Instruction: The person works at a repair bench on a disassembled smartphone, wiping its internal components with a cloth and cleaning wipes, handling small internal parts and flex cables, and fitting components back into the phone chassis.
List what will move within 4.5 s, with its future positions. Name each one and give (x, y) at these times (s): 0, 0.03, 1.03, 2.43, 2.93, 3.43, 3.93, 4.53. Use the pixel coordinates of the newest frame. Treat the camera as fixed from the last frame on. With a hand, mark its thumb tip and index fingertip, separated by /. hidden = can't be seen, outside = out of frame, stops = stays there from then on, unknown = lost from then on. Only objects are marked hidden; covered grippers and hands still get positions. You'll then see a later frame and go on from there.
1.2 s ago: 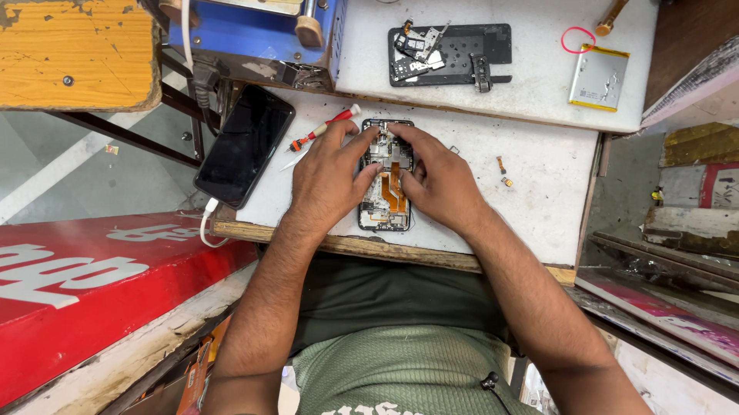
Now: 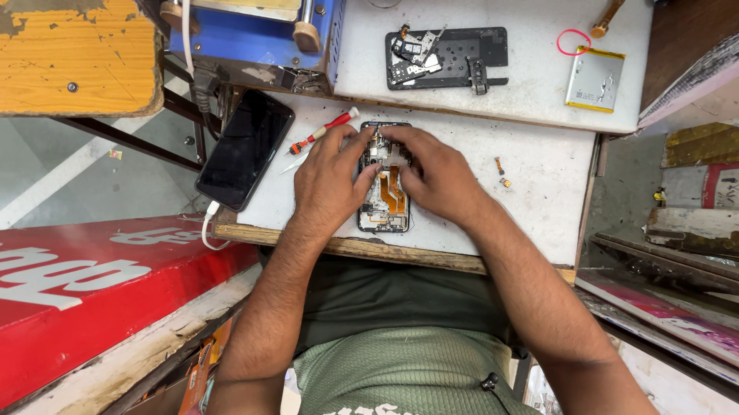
right hand: (405, 171)/(384, 126) (405, 171)/(386, 126) (402, 167)/(396, 113) (403, 165)/(399, 116) (423, 148)/(413, 114) (418, 148)/(411, 117) (430, 147)/(416, 117) (419, 151)/(415, 119)

